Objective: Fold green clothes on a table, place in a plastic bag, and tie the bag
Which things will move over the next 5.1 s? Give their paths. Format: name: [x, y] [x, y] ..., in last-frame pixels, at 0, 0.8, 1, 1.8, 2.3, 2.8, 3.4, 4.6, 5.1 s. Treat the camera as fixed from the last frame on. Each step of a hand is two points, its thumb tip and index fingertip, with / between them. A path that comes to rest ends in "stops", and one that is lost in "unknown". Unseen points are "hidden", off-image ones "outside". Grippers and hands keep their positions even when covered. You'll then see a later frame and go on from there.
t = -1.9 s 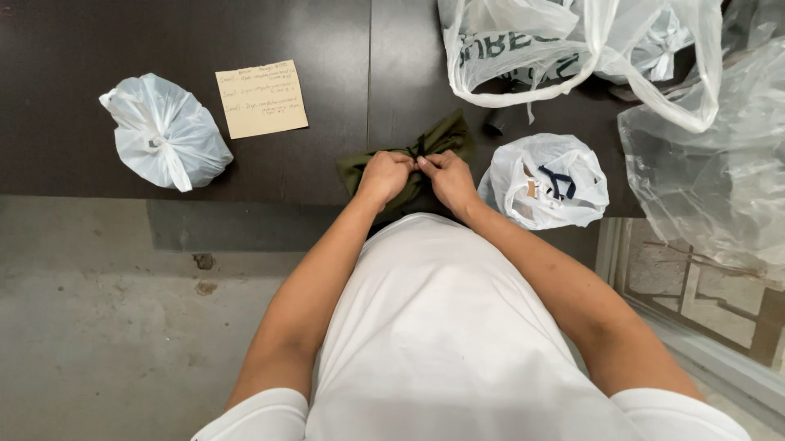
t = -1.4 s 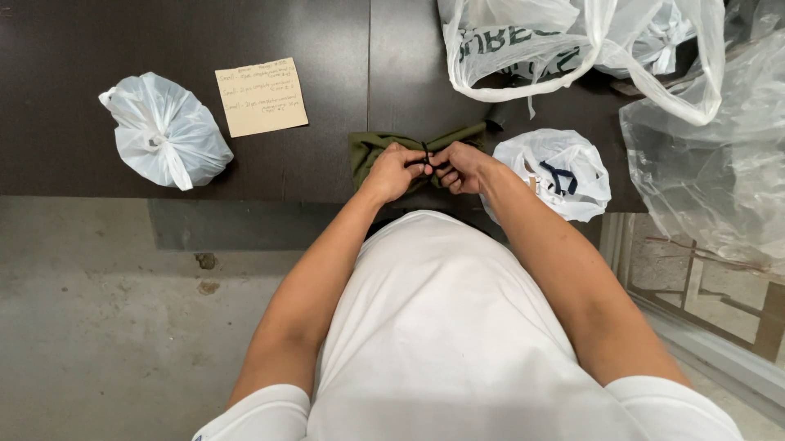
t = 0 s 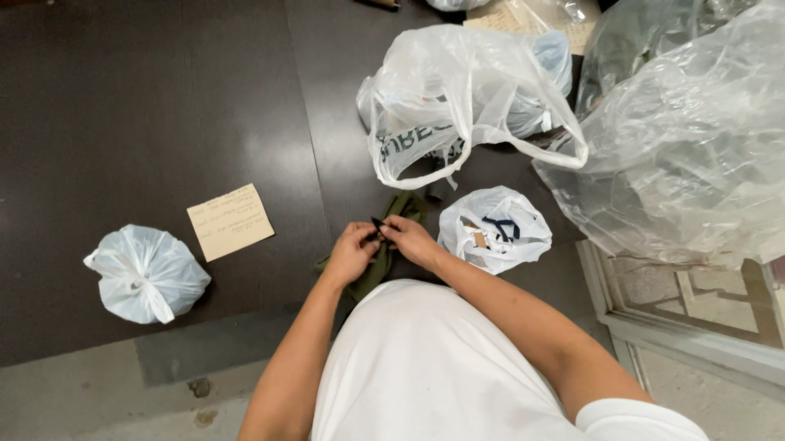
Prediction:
olive green cloth bundle: [378, 245] [381, 237] [380, 241] [379, 238] [369, 244] [382, 237] [367, 224] [370, 210] [364, 203]
small pale blue knotted bag: [148, 274] [148, 274] [148, 274] [148, 274] [140, 262] [336, 214] [329, 206] [329, 223] [325, 211]
translucent shopping bag with green lettering: [454, 104] [454, 104] [454, 104] [454, 104] [454, 104] [454, 104] [454, 104] [466, 117] [478, 125]
left hand: [373, 236]/[374, 229] [383, 243]/[381, 241] [379, 242]/[376, 242] [349, 238]/[342, 239] [145, 285]/[138, 284] [376, 269]/[339, 220] [361, 244]/[321, 218] [389, 234]/[325, 228] [372, 226]/[322, 226]
right hand: [381, 229]/[378, 232] [385, 235]/[387, 232] [386, 233]/[384, 232] [396, 233]/[398, 232] [385, 247]/[399, 228] [389, 250]/[401, 228] [547, 248]/[547, 230] [594, 132]/[589, 114] [617, 119]/[587, 111]

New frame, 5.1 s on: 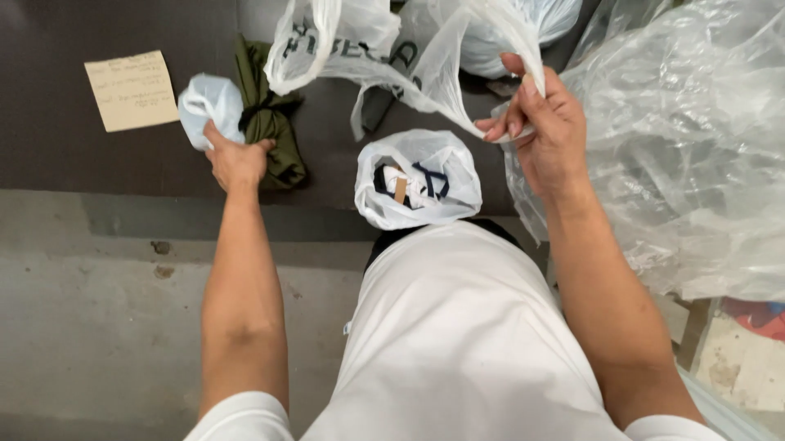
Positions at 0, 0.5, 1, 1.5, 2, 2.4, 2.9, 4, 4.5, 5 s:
olive green cloth bundle: [267, 113] [84, 248] [406, 42] outside outside stops
small pale blue knotted bag: [211, 110] [189, 161] [329, 2] outside outside stops
translucent shopping bag with green lettering: [386, 47] [404, 16] outside outside [389, 5] stops
larger pale blue knotted bag: [521, 31] [521, 31] [521, 31] [521, 31] [531, 5] [507, 78] [500, 96] [492, 104] [499, 102] [488, 90]
left hand: [270, 143]/[211, 127] [229, 215]/[237, 163] [392, 21]/[354, 19] outside [512, 56]/[519, 27] [520, 93]/[527, 74] [505, 76]/[509, 78] [496, 83]/[487, 69] [511, 65]/[503, 61] [475, 110]/[477, 70]
right hand: [525, 86]/[505, 64] [531, 42]/outside [453, 126]/[431, 114] outside [532, 50]/[537, 40] [536, 83]/[528, 82] [517, 93]/[514, 86] [510, 89]/[512, 93] [511, 98]/[514, 91] [528, 87]/[520, 81]

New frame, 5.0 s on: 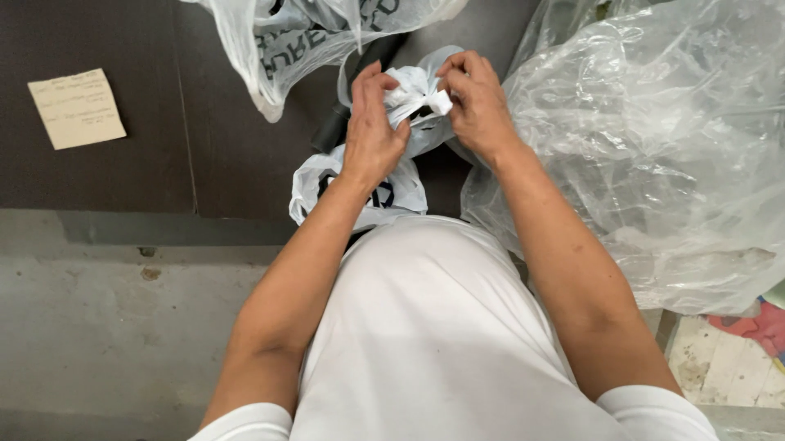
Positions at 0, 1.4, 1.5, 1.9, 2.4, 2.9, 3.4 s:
translucent shopping bag with green lettering: [313, 27] [313, 27] [313, 27] [313, 27] [313, 27] outside outside
larger pale blue knotted bag: [420, 102] [419, 96] [419, 93] [424, 107] [418, 124] outside outside
left hand: [400, 126]/[395, 87] [408, 123]/[420, 132] [406, 121]/[417, 127] [407, 111]/[411, 90] [380, 138]/[388, 123] outside [360, 35]/outside
right hand: [452, 102]/[441, 97] [450, 110]/[427, 89] [455, 110]/[424, 93] [447, 124]/[438, 114] [448, 3]/outside outside outside

